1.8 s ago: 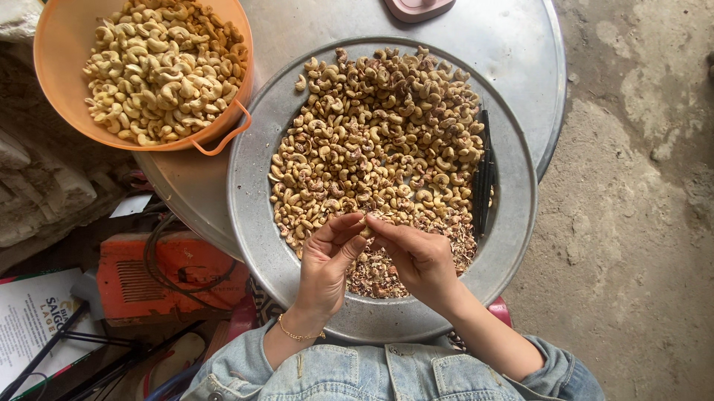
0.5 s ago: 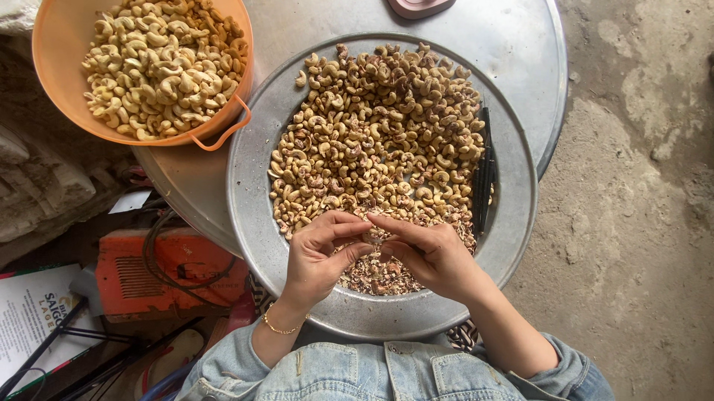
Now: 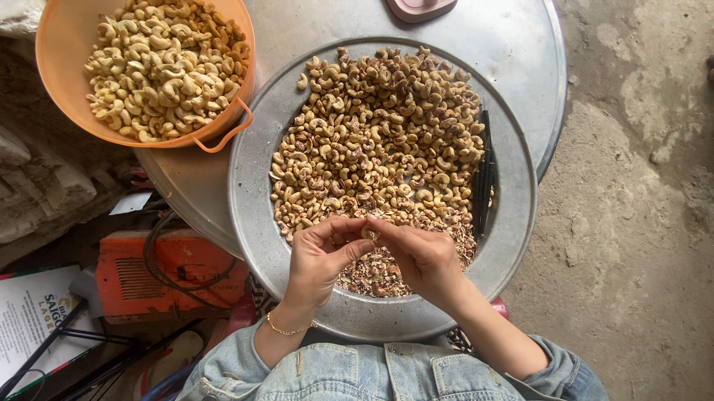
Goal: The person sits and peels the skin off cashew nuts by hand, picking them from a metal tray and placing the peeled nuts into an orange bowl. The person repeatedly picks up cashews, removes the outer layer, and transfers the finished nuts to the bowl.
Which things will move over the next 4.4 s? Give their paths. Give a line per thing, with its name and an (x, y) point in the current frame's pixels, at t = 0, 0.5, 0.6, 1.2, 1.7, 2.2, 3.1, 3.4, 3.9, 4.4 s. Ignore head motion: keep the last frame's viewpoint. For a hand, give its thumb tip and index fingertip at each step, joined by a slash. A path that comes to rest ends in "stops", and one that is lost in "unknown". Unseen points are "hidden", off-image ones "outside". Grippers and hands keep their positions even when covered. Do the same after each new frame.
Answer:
cashew nut: (367, 233) (367, 235) (367, 234) (367, 232) (367, 236) (358, 227) (343, 222) hidden hidden hidden
left hand: (375, 246)/(367, 223) (373, 247)/(366, 223) (373, 245)/(366, 222) (370, 245)/(365, 224) (370, 246)/(366, 226) (353, 229)/(358, 219) (340, 226)/(338, 208) (216, 94)/(195, 77) (371, 140)/(378, 141) (386, 203)/(400, 173)
right hand: (383, 240)/(364, 218) (384, 244)/(370, 214) (384, 241)/(369, 217) (385, 245)/(372, 216) (383, 242)/(368, 220) (376, 240)/(360, 216) (382, 242)/(365, 225) (403, 240)/(391, 218) (415, 239)/(401, 220) (418, 228)/(413, 193)

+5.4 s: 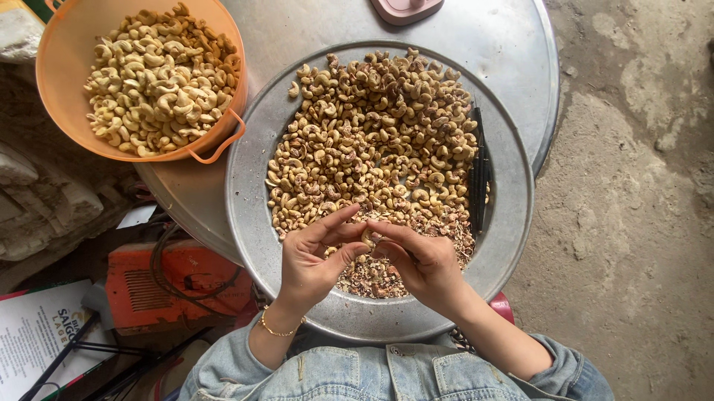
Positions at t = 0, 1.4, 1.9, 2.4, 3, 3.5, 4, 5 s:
cashew nut: (368, 238) (356, 234) (358, 233) (354, 237) (298, 197) hidden hidden hidden
cashew nut: hidden hidden hidden hidden hidden hidden (396, 156) (360, 226)
left hand: (366, 251)/(357, 208) (352, 243)/(348, 218) (357, 246)/(346, 214) (358, 253)/(338, 210) (299, 205)/(290, 187) (376, 120)/(387, 118) (391, 157)/(401, 146) (361, 235)/(363, 212)
right hand: (381, 245)/(368, 222) (373, 242)/(360, 224) (375, 239)/(356, 224) (373, 247)/(355, 226) (383, 236)/(364, 222) (402, 237)/(387, 221) (430, 217)/(421, 189) (389, 242)/(375, 219)

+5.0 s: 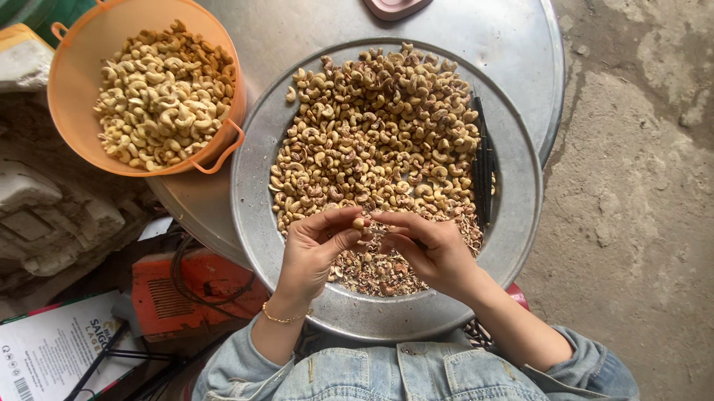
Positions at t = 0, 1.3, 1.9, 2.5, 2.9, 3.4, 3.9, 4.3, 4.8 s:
cashew nut: (359, 224) (363, 234) (361, 243) (360, 245) (358, 240) stops
left hand: (361, 233)/(362, 210) (363, 251)/(351, 217) (363, 256)/(341, 212) (360, 257)/(340, 210) (361, 251)/(338, 207) (358, 252)/(329, 198) (360, 248)/(326, 198) (362, 251)/(322, 197) (358, 251)/(318, 191)
right hand: (387, 238)/(371, 217) (378, 252)/(362, 221) (376, 251)/(359, 229) (373, 252)/(357, 231) (371, 244)/(356, 232) (367, 249)/(354, 229) (369, 241)/(355, 230) (367, 243)/(355, 226) (366, 247)/(353, 217)

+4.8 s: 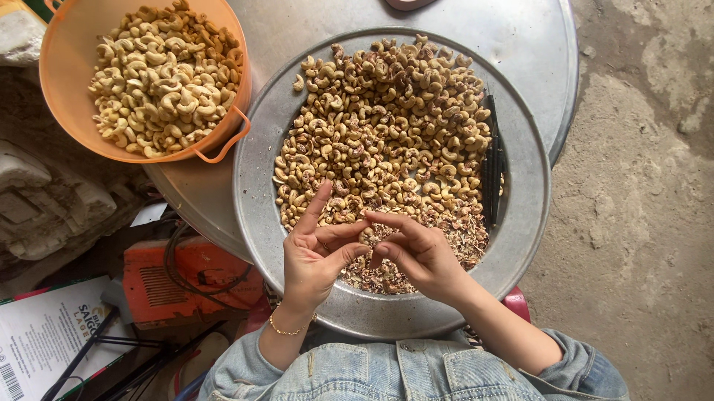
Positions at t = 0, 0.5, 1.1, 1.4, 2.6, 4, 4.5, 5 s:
cashew nut: (367, 235) (364, 232) (361, 224) (361, 227) (361, 227) (361, 230) (360, 227) (361, 221)
left hand: (368, 250)/(328, 187) (369, 240)/(329, 188) (360, 236)/(328, 174) (361, 237)/(329, 180) (361, 238)/(319, 177) (358, 241)/(323, 175) (357, 236)/(338, 188) (359, 233)/(345, 194)
right hand: (378, 247)/(365, 216) (380, 233)/(357, 220) (374, 236)/(361, 196) (373, 239)/(359, 198) (378, 236)/(360, 206) stops

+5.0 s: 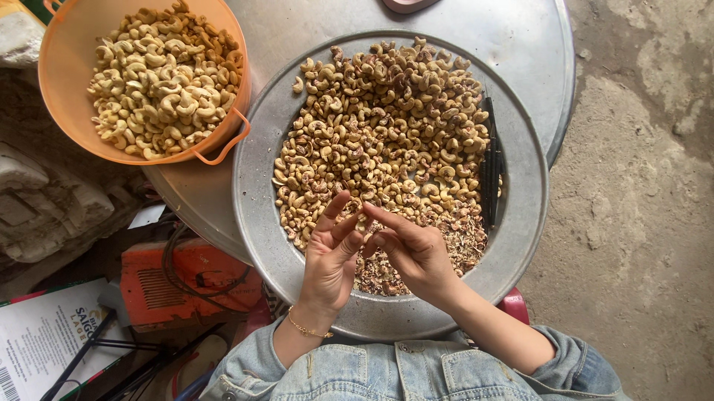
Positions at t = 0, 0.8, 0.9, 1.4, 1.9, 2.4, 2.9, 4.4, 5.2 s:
cashew nut: (361, 223) (358, 225) (357, 226) (216, 132) hidden hidden hidden hidden hidden
cashew nut: hidden hidden hidden hidden hidden (401, 197) (386, 220) (377, 225) (377, 225)
left hand: (360, 234)/(345, 195) (355, 233)/(340, 201) (356, 234)/(344, 201) (243, 137)/(223, 125) (402, 134)/(404, 141) (396, 204)/(397, 193) (383, 231)/(377, 210) (376, 236)/(369, 221) (374, 236)/(369, 221)
right hand: (374, 238)/(361, 206) (379, 230)/(362, 209) (381, 231)/(364, 206) (415, 224)/(403, 194) (433, 228)/(420, 202) (424, 222)/(410, 197) (400, 237)/(393, 202) (393, 233)/(381, 213) (390, 230)/(377, 213)

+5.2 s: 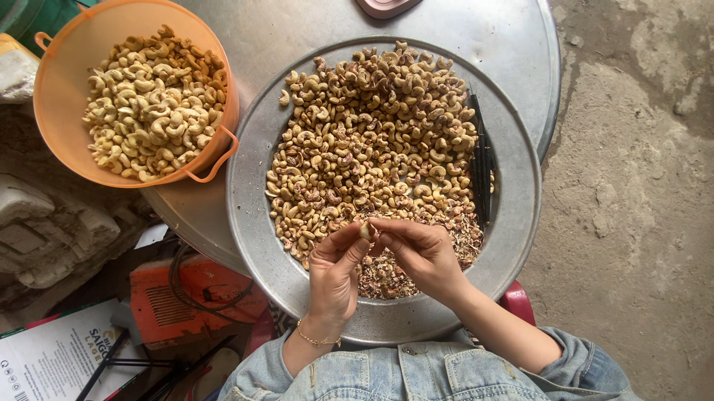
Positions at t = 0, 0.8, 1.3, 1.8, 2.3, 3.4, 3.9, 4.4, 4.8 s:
cashew nut: (366, 231) (365, 235) (360, 232) (360, 237) (361, 243) (359, 244) (359, 246) (358, 244) (354, 238)
left hand: (365, 241)/(359, 226) (366, 246)/(360, 231) (357, 240)/(358, 221) (359, 244)/(359, 222) (360, 251)/(360, 233) (360, 250)/(364, 233) (358, 253)/(360, 233) (356, 251)/(362, 235) (349, 244)/(356, 228)
right hand: (377, 235)/(363, 219) (384, 238)/(366, 224) (380, 243)/(361, 219) (376, 250)/(357, 224) (375, 255)/(356, 231) (378, 245)/(359, 241) (375, 255)/(356, 230) (376, 244)/(355, 237) (375, 245)/(355, 226)

